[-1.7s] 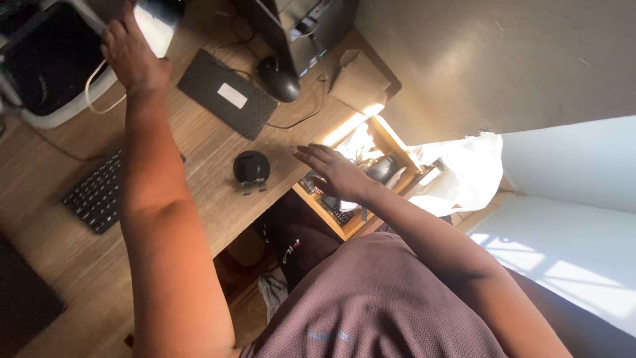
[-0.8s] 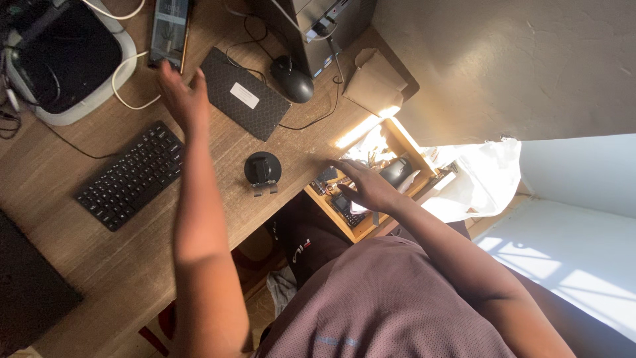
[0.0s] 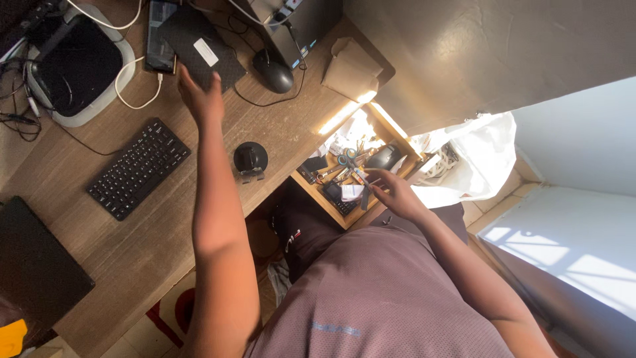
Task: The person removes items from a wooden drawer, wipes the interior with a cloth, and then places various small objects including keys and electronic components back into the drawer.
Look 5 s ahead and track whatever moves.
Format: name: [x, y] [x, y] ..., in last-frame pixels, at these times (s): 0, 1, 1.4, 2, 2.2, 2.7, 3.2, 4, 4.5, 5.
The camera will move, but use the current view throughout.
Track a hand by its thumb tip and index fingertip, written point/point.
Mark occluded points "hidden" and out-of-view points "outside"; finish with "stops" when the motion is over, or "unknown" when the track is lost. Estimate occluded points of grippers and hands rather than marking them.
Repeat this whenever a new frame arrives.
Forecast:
flat black patterned case with white label: [203, 50] [211, 67] stops
round black phone holder: [250, 160] [172, 131] [166, 141] stops
bunch of blue-handled scissors, wrench and yellow box: [348, 164] [348, 164] [343, 173] [347, 164] [359, 157] [365, 153] [277, 130] [251, 103] stops
black keypad phone with folded paper: [342, 198] [342, 198] [342, 198] [343, 201] [343, 202] [345, 204] [335, 192] [320, 162] [216, 86] [198, 62]
black external hard drive: [315, 164] [315, 164] [315, 164] [315, 164] [315, 164] [315, 164] [315, 164] [287, 151] [271, 143] [241, 126]
left hand: [217, 73]/[178, 63] [193, 138]/[184, 127] [336, 201]/[331, 186] [332, 202]/[332, 188] [330, 193]/[336, 179] [330, 200]/[337, 194] [325, 199]/[327, 182] [308, 172]/[313, 161] [218, 101]/[219, 96] [197, 75]/[200, 75]
right hand: [371, 187]/[367, 172] [353, 181]/[356, 164] [354, 179]/[345, 167] [355, 178]/[357, 171] [363, 169]/[364, 168] [374, 168]/[366, 156] [293, 135]/[273, 116] [316, 181]/[305, 160] [273, 136]/[279, 130] [269, 144]/[263, 122]

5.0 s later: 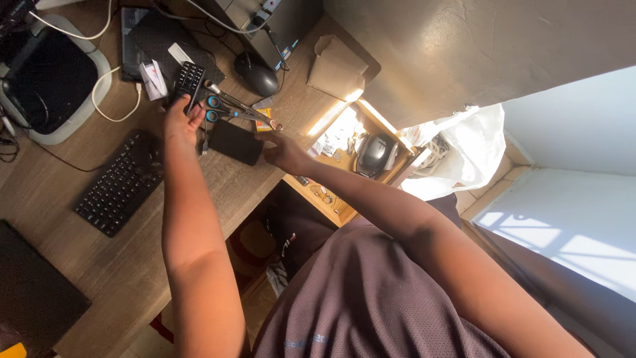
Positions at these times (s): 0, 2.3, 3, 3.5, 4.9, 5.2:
black external hard drive: [236, 142] [221, 135] stops
left hand: [186, 97]/[189, 97] [260, 174]/[261, 149] [236, 178]/[244, 159] [235, 186]/[244, 166] [244, 191]/[252, 164] [249, 187]/[259, 163]
right hand: [265, 157]/[257, 136] outside [309, 117]/[330, 128] [317, 127]/[324, 139] [317, 116]/[331, 132] [306, 124]/[311, 122]

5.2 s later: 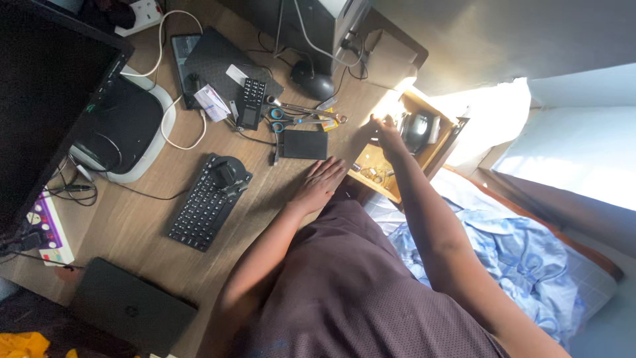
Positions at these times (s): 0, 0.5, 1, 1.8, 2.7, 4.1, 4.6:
wooden drawer: [407, 146] [415, 149] [419, 153] [473, 195] [345, 187] [297, 171] [313, 161]
small black keyboard: [207, 203] [207, 203] [207, 203] [207, 203] [175, 199] [150, 209] [150, 209]
left hand: [333, 190]/[344, 165] [338, 185]/[346, 168] [318, 165]/[320, 143] [297, 163]/[281, 139] [197, 224]/[155, 195] [233, 245]/[224, 238] [234, 240]/[233, 236]
right hand: [376, 120]/[376, 117] [438, 143]/[484, 139] [437, 165]/[433, 163] [521, 238]/[518, 234] [404, 190]/[399, 177] [358, 169]/[360, 157] [389, 155]/[385, 128]

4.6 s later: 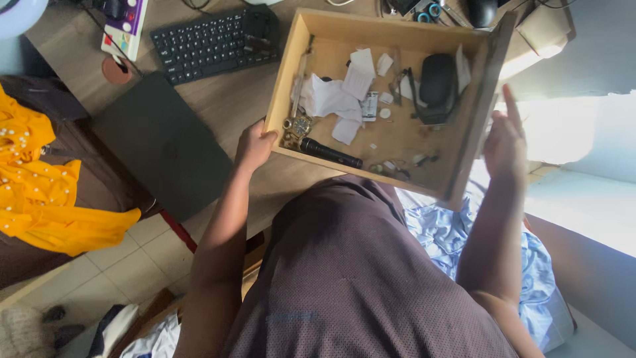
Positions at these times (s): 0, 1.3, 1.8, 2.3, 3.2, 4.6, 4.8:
wooden drawer: [383, 101] [346, 73] [312, 76] [313, 81] [296, 62] [327, 108] [327, 122]
left hand: [275, 131]/[273, 128] [304, 142]/[309, 136] [280, 139]/[264, 116] [272, 133]/[267, 109] [261, 139]/[265, 108] [217, 166]/[230, 158] [235, 170]/[253, 161]

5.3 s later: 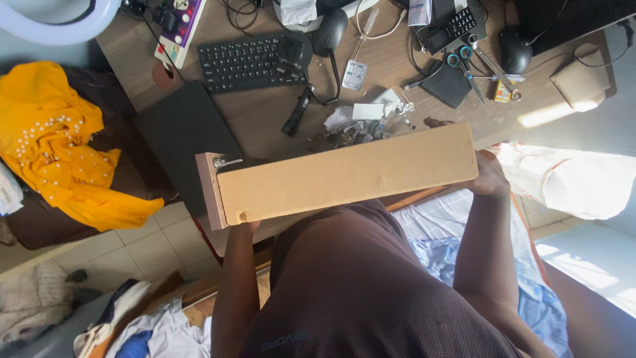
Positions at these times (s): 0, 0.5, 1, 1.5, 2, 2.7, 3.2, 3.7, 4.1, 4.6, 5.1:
wooden drawer: [343, 177] [359, 194] [318, 220] [310, 194] [310, 194] [310, 194] [310, 194] [310, 194] [302, 198] [310, 222] [267, 197]
left hand: [229, 194]/[243, 174] [247, 209]/[255, 203] [229, 212]/[235, 179] [238, 44]/[243, 46] [247, 9]/outside [237, 19]/[242, 11] [239, 21]/[241, 13] [226, 23]/[226, 13] [157, 171]/[200, 182] [176, 182]/[200, 210] [67, 269]/[123, 258]
right hand: [440, 175]/[433, 129] [439, 181]/[432, 152] [392, 140]/[385, 107] [223, 119]/[218, 97] [215, 126]/[211, 94] [216, 131]/[209, 99] [214, 128]/[207, 102] [216, 113]/[213, 97] [196, 96]/[212, 95] [292, 254]/[303, 210] [264, 280]/[263, 252]

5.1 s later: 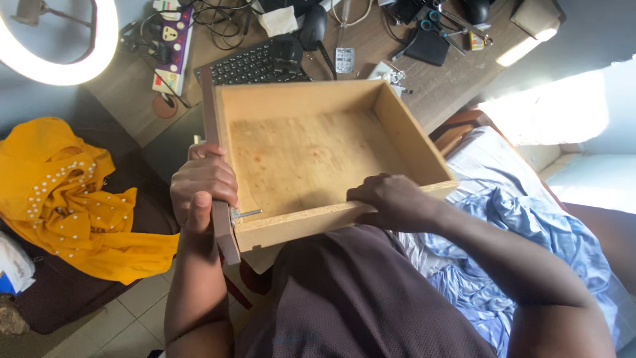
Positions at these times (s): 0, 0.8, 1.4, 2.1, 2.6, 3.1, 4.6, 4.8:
wooden drawer: [323, 161] [302, 133] [304, 139] [295, 152] [282, 158] [240, 128] [278, 122] [277, 135]
left hand: [203, 194]/[231, 206] [227, 184]/[202, 154] [221, 186]/[197, 156] [215, 191]/[195, 160] [215, 199]/[193, 166] [198, 202]/[154, 172] [258, 239]/[245, 223] [264, 235]/[239, 222]
right hand: [358, 225]/[346, 201] [330, 203]/[321, 197] [269, 184]/[257, 167] [282, 206]/[276, 208] [365, 108]/[365, 102] [337, 92]/[343, 75] [318, 50]/[309, 46] [312, 63]/[303, 58]

